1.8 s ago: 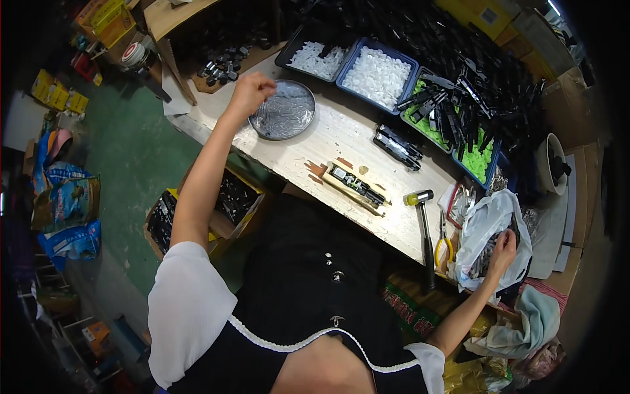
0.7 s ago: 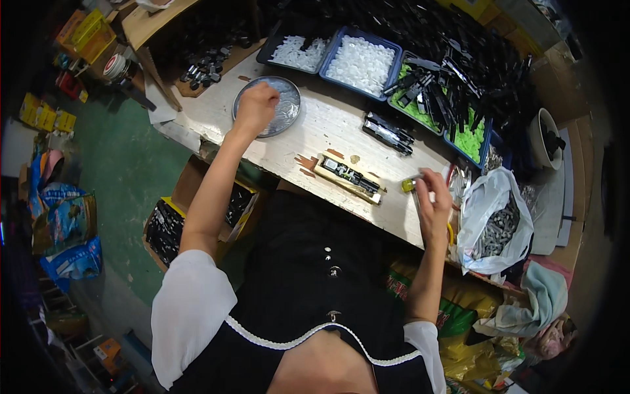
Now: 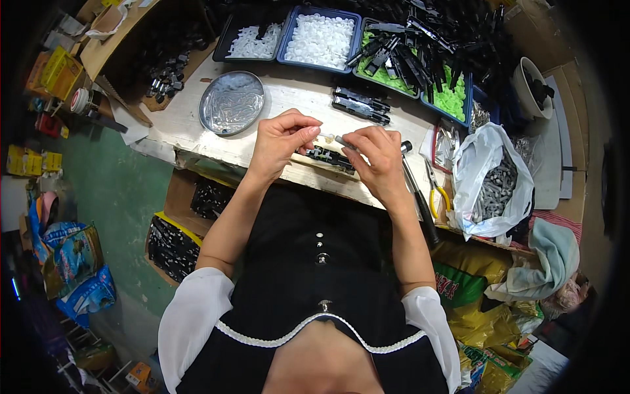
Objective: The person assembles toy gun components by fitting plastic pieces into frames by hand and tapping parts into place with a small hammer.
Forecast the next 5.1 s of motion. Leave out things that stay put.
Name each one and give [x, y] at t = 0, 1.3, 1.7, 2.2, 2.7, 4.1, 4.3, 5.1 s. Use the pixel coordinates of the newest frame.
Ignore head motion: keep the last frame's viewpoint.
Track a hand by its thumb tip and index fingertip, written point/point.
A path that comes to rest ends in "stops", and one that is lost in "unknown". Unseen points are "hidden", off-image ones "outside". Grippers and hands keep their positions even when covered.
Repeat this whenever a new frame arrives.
small gray plastic piece: [345, 143] [354, 163] [347, 160] [341, 160] [343, 159] [345, 162] hidden hidden
long black plastic cover: hidden hidden hidden hidden hidden [387, 132] [364, 149] [330, 155]
left hand: [317, 129]/[320, 126] [320, 158]/[322, 145] [323, 161]/[325, 148] [323, 161]/[324, 155] [324, 159]/[323, 158] [311, 150]/[316, 145] [321, 155]/[324, 138] [309, 160]/[319, 148]
right hand: [348, 150]/[348, 139] [364, 168]/[365, 156] [356, 163]/[358, 155] [353, 164]/[354, 154] [365, 170]/[352, 165] [398, 136]/[405, 129] [374, 153]/[381, 151] [404, 165]/[404, 164]

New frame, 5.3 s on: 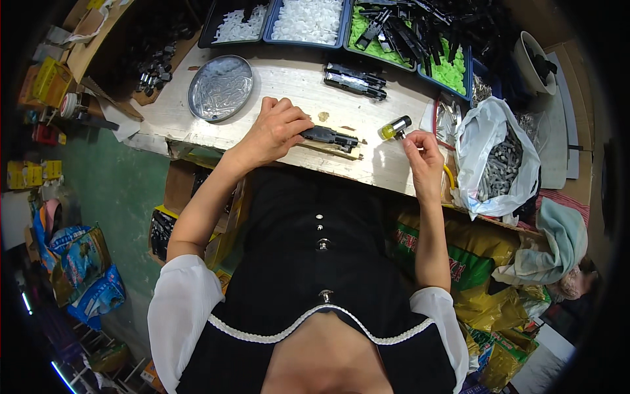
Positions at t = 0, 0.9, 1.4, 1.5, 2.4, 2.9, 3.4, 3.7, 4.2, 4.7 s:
small hammer with yellow tip and black handle: [414, 158] [402, 159] [374, 161] [378, 161] [363, 122] [340, 121] [370, 123] [418, 162] stops
black toy gun frame with inner parts: [330, 139] [328, 137] [329, 137] [331, 138] [323, 138] [315, 134] [326, 139] [328, 137] [354, 75] [354, 73]
long black plastic cover: [325, 134] [324, 132] [325, 132] [328, 133] [320, 133] [310, 131] [325, 136] [325, 134] [351, 73] [351, 72]
left hand: [300, 142]/[312, 126] [298, 138]/[325, 135] [301, 137]/[329, 135] [303, 138]/[328, 136] [299, 136]/[310, 104] [325, 167]/[334, 149] [313, 150]/[322, 139] [300, 138]/[320, 127] [336, 101]/[345, 96] [174, 102]/[173, 98]
right hand: [406, 142]/[407, 142] [394, 153]/[396, 146] [362, 156]/[365, 147] [366, 153]/[368, 143] [348, 123]/[349, 120] [331, 116]/[329, 109] [355, 117]/[354, 105] [412, 153]/[414, 144] [402, 76]/[399, 69] outside

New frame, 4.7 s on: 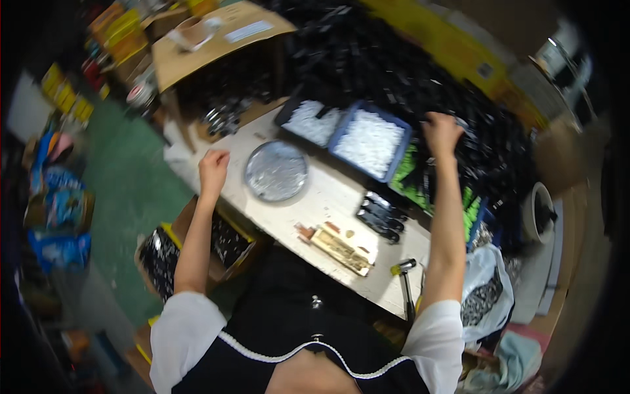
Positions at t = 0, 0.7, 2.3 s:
black toy gun frame shell: [445, 122] [362, 252] [336, 239]
small black and silver component: hidden [223, 128] [324, 231]
left hand: [229, 156]/[230, 151] [240, 143]/[238, 139] [323, 227]/[322, 227]
right hand: [430, 123]/[431, 118] [358, 256]/[363, 248] unknown

